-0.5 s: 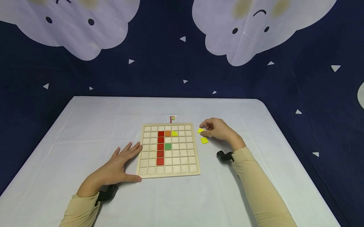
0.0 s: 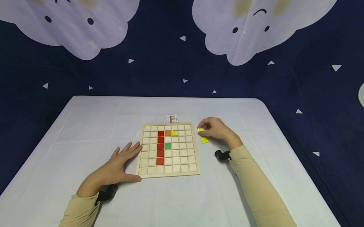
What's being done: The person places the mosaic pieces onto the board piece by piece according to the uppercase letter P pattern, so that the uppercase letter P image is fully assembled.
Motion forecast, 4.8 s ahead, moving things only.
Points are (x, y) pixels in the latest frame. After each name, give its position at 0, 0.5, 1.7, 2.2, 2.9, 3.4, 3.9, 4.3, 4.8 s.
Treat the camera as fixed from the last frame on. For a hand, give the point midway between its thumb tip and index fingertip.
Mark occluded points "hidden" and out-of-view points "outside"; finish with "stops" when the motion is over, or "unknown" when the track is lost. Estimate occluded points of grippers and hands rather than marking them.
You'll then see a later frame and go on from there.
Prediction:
yellow quarter-circle mosaic piece: (200, 130) (201, 130) (180, 143) (175, 145) stops
right hand: (199, 132) (200, 133) (180, 145) (176, 147) (175, 147) (177, 145) (194, 138) (204, 141) (207, 141)

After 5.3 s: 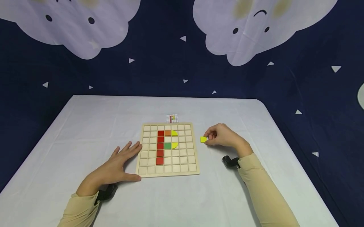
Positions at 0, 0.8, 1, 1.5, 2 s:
yellow square mosaic piece: (204, 139) (189, 134) (182, 135) (176, 138) hidden
right hand: (206, 142) (191, 136) (185, 136) (178, 140) unknown

